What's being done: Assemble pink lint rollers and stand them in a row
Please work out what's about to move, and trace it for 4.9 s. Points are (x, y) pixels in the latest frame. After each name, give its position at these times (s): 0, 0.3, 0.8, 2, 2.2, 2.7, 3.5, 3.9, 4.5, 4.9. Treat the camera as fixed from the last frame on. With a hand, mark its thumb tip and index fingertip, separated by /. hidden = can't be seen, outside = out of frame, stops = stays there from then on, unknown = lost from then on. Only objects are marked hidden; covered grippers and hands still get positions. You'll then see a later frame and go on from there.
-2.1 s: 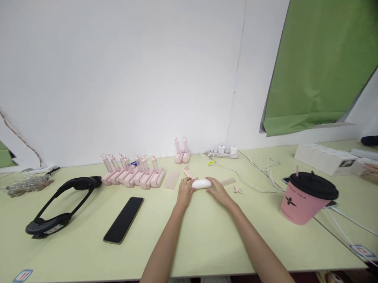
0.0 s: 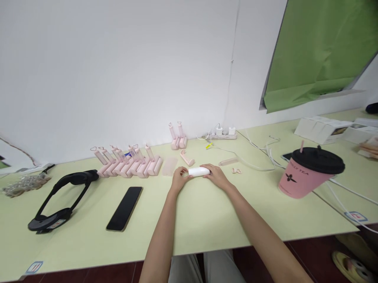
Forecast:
white lint paper roll: (198, 171) (199, 172) (199, 171) (199, 172) (199, 172) (199, 171) (204, 172) (204, 168) stops
round pink end cap: hidden hidden hidden hidden hidden hidden (212, 170) (208, 162) stops
left hand: (192, 176)/(188, 173) (191, 176)/(188, 173) (191, 175)/(188, 171) (193, 178)/(188, 172) (192, 177)/(186, 172) (179, 167)/(180, 167) (203, 176)/(203, 165) (206, 172)/(201, 161) (208, 173)/(204, 159) (206, 171)/(205, 161)
right hand: (204, 176)/(200, 167) (204, 176)/(200, 166) (205, 176)/(200, 167) (205, 176)/(200, 167) (205, 176)/(200, 167) (210, 165)/(208, 157) (212, 173)/(212, 168) (210, 166)/(208, 159) (209, 166)/(209, 158) (207, 168)/(207, 157)

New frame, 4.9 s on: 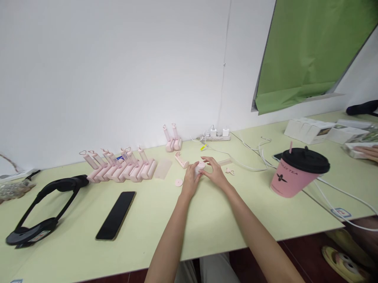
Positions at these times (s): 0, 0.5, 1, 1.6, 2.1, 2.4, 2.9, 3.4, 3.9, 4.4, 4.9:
white lint paper roll: (199, 168) (197, 170) (206, 163) (209, 161) (203, 164) (200, 166) (199, 167) (195, 164) (179, 171) (182, 173) (175, 172)
round pink end cap: (178, 182) (178, 182) (176, 179) (181, 169) (193, 169) (192, 169) (192, 169) (188, 165) (170, 167) (173, 170) hidden
round pink end cap: (201, 164) (201, 164) (214, 159) hidden hidden hidden hidden hidden (187, 174) (190, 174) hidden
translucent pink handle: (224, 162) (224, 162) (224, 162) (224, 162) (224, 162) (224, 162) (224, 162) (224, 162) (224, 162) (210, 168) (202, 174)
left hand: (200, 173)/(198, 163) (200, 175)/(192, 158) (180, 179)/(177, 177) (185, 171)/(182, 166) (198, 170)/(193, 164) (197, 170)/(191, 165) (196, 170)/(190, 166) (194, 170)/(188, 160) (171, 166)/(168, 164) (174, 169)/(170, 166) (202, 179)/(202, 167)
right hand: (200, 170)/(200, 158) (201, 167)/(203, 161) (212, 159)/(215, 160) (216, 159)/(218, 161) (207, 162)/(208, 163) (205, 163)/(206, 165) (204, 164)/(207, 166) (202, 166)/(203, 169) (209, 167)/(206, 165) (213, 168)/(208, 168) (201, 178)/(197, 174)

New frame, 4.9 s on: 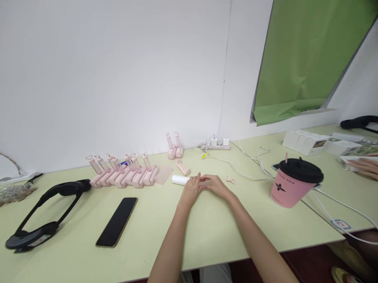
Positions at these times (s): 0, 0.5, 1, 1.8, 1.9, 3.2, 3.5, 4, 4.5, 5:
white lint paper roll: (180, 180) (180, 180) (180, 180) (180, 180) (180, 180) (180, 180) (180, 180) (180, 180) (180, 179) (193, 176)
round pink end cap: hidden hidden hidden (186, 181) (186, 181) (186, 181) (186, 181) (186, 181) (187, 180) (200, 182)
translucent pink handle: (204, 181) (192, 174) (196, 179) (204, 187) (204, 187) (210, 186) (211, 186) (206, 183) (217, 171) (226, 168)
pink hanging loop cap: (230, 180) (224, 179) (208, 180) (211, 185) (210, 185) (213, 186) (213, 186) (209, 182) (225, 176) (236, 172)
left hand: (204, 186)/(203, 174) (189, 178)/(191, 172) (196, 181)/(193, 176) (206, 191)/(202, 186) (206, 191)/(202, 188) (211, 192)/(205, 190) (212, 191)/(207, 191) (210, 188)/(204, 178) (185, 180)/(176, 173) (199, 182)/(190, 170)
right hand: (202, 185)/(199, 181) (223, 179)/(224, 178) (210, 179)/(206, 181) (211, 183)/(212, 186) (211, 184)/(212, 187) (214, 187)/(214, 188) (215, 187)/(214, 187) (211, 182)/(208, 181) (223, 177)/(224, 174) (209, 175)/(206, 170)

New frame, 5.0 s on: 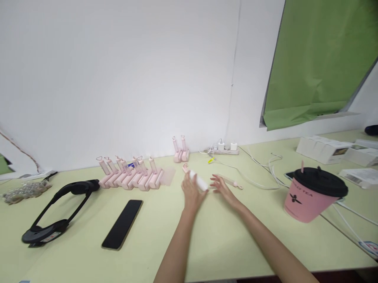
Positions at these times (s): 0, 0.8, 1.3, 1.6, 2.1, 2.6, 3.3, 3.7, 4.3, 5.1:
white lint paper roll: (199, 182) (219, 176) (214, 181) (213, 182) (211, 185) (210, 186) (207, 180) (209, 180) (210, 183) (217, 188)
round pink end cap: (206, 189) (216, 173) hidden hidden hidden hidden hidden hidden hidden hidden
pink roller frame: (186, 169) (190, 173) (204, 185) (201, 184) (203, 190) (204, 190) (209, 188) (213, 187) (213, 196) (223, 198)
left hand: (206, 189)/(196, 175) (193, 180)/(194, 173) (195, 184)/(200, 177) (198, 186)/(199, 177) (210, 195)/(207, 182) (209, 194)/(206, 182) (202, 188)/(200, 178) (207, 189)/(204, 180) (218, 192)/(210, 176) (228, 199)/(216, 183)
right hand: (216, 181)/(212, 176) (216, 178)/(217, 173) (212, 185)/(214, 176) (213, 186)/(213, 177) (212, 189)/(209, 180) (212, 189)/(210, 176) (214, 183)/(214, 171) (221, 177)/(217, 171) (215, 180)/(215, 179) (220, 179)/(219, 180)

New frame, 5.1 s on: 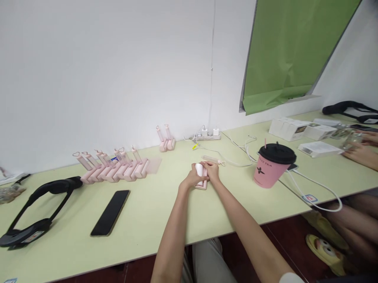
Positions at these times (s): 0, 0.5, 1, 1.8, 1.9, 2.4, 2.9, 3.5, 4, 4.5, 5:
white lint paper roll: (200, 171) (197, 176) (177, 169) (178, 172) (179, 172) (180, 173) (180, 171) (182, 165) stops
pink roller frame: (204, 178) (204, 177) (182, 168) (184, 173) (185, 172) (186, 174) (186, 171) (188, 165) (189, 167) stops
translucent pink handle: (211, 159) (211, 159) (198, 164) (192, 171) (192, 170) (193, 171) (193, 169) (195, 165) stops
translucent pink roller cover: (154, 166) (154, 166) (154, 166) (154, 166) (154, 166) (154, 166) (154, 166) (168, 164) (179, 167) (182, 166) (184, 168)
left hand: (208, 178)/(199, 166) (205, 175)/(188, 165) (179, 163)/(177, 161) (181, 165)/(177, 164) (182, 165)/(178, 163) (184, 167)/(180, 165) (171, 162)/(167, 159) (168, 167)/(164, 156) (176, 164)/(174, 159) (179, 164)/(177, 160) (184, 167)/(176, 159)
right hand: (202, 162)/(201, 163) (204, 159)/(198, 162) (203, 165)/(200, 162) (194, 172)/(193, 169) (195, 173)/(194, 169) (195, 172)/(192, 169) (195, 170)/(193, 166) (197, 167)/(195, 164) stops

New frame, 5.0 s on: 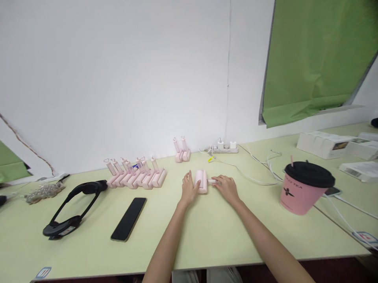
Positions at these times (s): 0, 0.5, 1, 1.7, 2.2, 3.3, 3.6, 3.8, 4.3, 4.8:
white lint paper roll: (200, 180) (194, 177) (172, 166) (179, 157) (182, 157) stops
pink roller frame: (205, 182) (197, 177) (171, 163) (179, 154) stops
translucent pink handle: (213, 182) (204, 170) (168, 156) (177, 146) stops
pink hanging loop cap: hidden (213, 165) (165, 149) (175, 140) (178, 139) stops
translucent pink roller cover: (199, 181) (194, 180) (172, 168) (179, 158) (182, 159) stops
black smartphone: (129, 219) (129, 219) (129, 219) (129, 219) (129, 219) (138, 218) (151, 222) (154, 231) (167, 232) (168, 237)
left hand: (199, 180)/(192, 172) (199, 185)/(196, 174) (174, 166)/(168, 165) (179, 158)/(176, 157) (181, 162)/(178, 156) (145, 215)/(135, 209) (158, 219)/(148, 211) (151, 220)/(146, 215) (139, 189)/(140, 184) (133, 191)/(134, 184)
right hand: (214, 183)/(212, 179) (216, 181)/(211, 175) (216, 182)/(210, 183) (216, 182)/(211, 183) (214, 182)/(210, 183) (212, 183)/(210, 184) (212, 183)/(209, 185) (208, 185)/(204, 184) (178, 209)/(174, 212) (174, 219)/(170, 218)

